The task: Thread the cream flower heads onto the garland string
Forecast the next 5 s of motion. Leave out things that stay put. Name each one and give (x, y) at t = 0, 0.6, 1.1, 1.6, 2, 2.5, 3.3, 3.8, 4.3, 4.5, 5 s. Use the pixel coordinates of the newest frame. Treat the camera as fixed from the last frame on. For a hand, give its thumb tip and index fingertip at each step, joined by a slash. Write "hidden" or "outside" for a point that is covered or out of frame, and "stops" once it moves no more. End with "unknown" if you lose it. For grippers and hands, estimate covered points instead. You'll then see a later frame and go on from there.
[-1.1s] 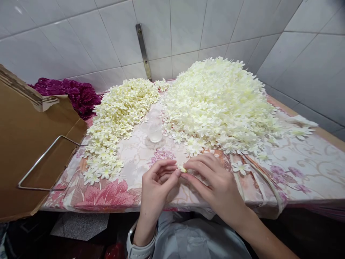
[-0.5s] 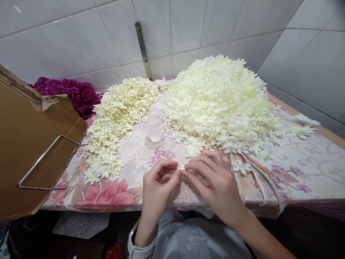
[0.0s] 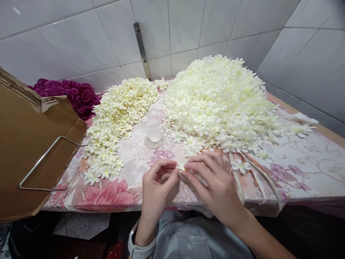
right hand: (186, 170)/(186, 173) (190, 169)/(185, 175) (189, 169)/(183, 175) (189, 170)/(185, 175) (191, 165)/(188, 171) (185, 170)/(182, 164) (200, 146)/(213, 144) (188, 169)/(186, 175) (198, 156)/(202, 150) (189, 169)/(188, 176) (186, 173)/(182, 166)

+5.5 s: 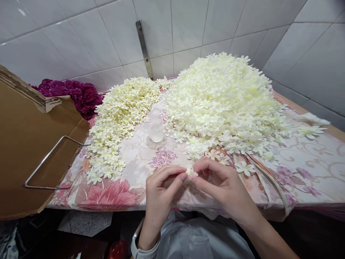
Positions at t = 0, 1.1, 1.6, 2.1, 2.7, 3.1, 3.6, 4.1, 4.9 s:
cream flower head: (190, 172) (184, 173) (186, 169) (180, 172) (183, 172) (180, 174) (179, 173) (193, 176) hidden
cream flower head: hidden hidden hidden (203, 161) (191, 162) (187, 159) (204, 160) (199, 157) hidden
left hand: (184, 174)/(187, 175) (180, 170)/(182, 171) (178, 169)/(180, 172) (176, 166)/(177, 170) (177, 170)/(180, 174) (177, 172)/(176, 177) (175, 170)/(174, 176) (187, 174)/(192, 178) (180, 155)/(182, 159)
right hand: (190, 174)/(193, 179) (190, 171)/(191, 177) (190, 173)/(194, 182) (207, 160)/(206, 163) (199, 162)/(195, 162) (190, 163)/(183, 159) (200, 155)/(215, 164) (202, 162)/(196, 153) (215, 144)/(212, 131)

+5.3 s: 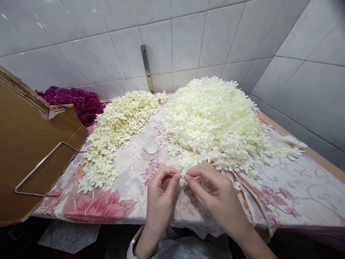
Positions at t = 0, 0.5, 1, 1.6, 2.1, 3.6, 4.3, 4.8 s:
cream flower head: (182, 176) (194, 170) hidden hidden hidden hidden hidden hidden
cream flower head: hidden hidden hidden hidden hidden hidden (125, 173) (138, 177)
left hand: (179, 173)/(180, 176) (188, 176)/(192, 177) (166, 165)/(167, 159) (156, 171)/(160, 169) (116, 174)/(113, 168) (123, 160)/(127, 154) (126, 176)/(127, 173) (139, 180)/(138, 177)
right hand: (187, 177)/(185, 183) (195, 175)/(196, 181) (209, 170)/(206, 177) (222, 179)/(217, 178) (222, 180)/(216, 180) (218, 183)/(213, 178) (162, 141)/(156, 149) (145, 148)/(144, 148)

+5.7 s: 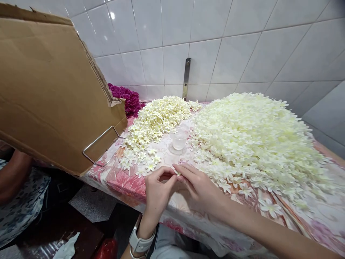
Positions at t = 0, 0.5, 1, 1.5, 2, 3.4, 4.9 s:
cream flower head: (177, 173) (179, 168) (181, 167) (183, 165) (189, 162) (199, 164) (192, 164)
left hand: (176, 176)/(175, 177) (174, 182)/(166, 161) (157, 169)/(150, 157) (158, 170)/(150, 157) (158, 168)/(150, 156) (160, 168)/(150, 156) (191, 166)/(192, 167)
right hand: (179, 177)/(168, 172) (180, 171)/(172, 168) (181, 165)/(187, 180) (183, 164)/(186, 177) (188, 165)/(180, 157) (186, 160)/(199, 179) (191, 163)/(185, 153)

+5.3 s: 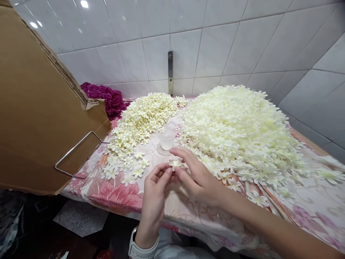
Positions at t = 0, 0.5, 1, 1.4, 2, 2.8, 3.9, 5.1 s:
cream flower head: (175, 164) (181, 168) (174, 164) (168, 170) (169, 169) (169, 172) (170, 173) (184, 173)
left hand: (174, 168)/(171, 166) (159, 169)/(159, 161) (170, 173)/(173, 171) (170, 173)/(171, 175) (169, 173)/(170, 172) (169, 174)/(168, 173) (166, 170)/(159, 164) (188, 179)/(179, 175)
right hand: (176, 167)/(166, 154) (175, 167)/(189, 182) (177, 166)/(169, 158) (171, 171)/(168, 177) (173, 171)/(171, 175) (170, 173)/(175, 182) (181, 158)/(188, 167) (184, 178)/(196, 185)

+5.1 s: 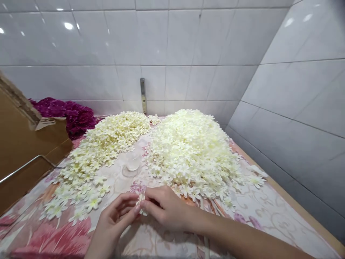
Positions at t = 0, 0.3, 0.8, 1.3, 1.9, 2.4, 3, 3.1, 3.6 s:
cream flower head: (141, 199) (160, 168) (174, 164) (175, 167) (176, 166) (182, 160) (176, 166) (175, 165) (165, 155)
left hand: (142, 206)/(138, 201) (165, 173)/(160, 168) (173, 168)/(170, 162) (175, 169)/(172, 164) (172, 169)/(173, 162) (171, 163)/(172, 168) (176, 163)/(172, 170) (175, 163)/(172, 170) (165, 156)/(162, 163)
right hand: (141, 205)/(153, 211) (160, 168)/(167, 178) (176, 165)/(185, 173) (175, 165)/(181, 175) (179, 167)/(178, 174) (177, 161)/(184, 172) (176, 164)/(180, 177) (177, 164)/(183, 176) (183, 153)/(184, 163)

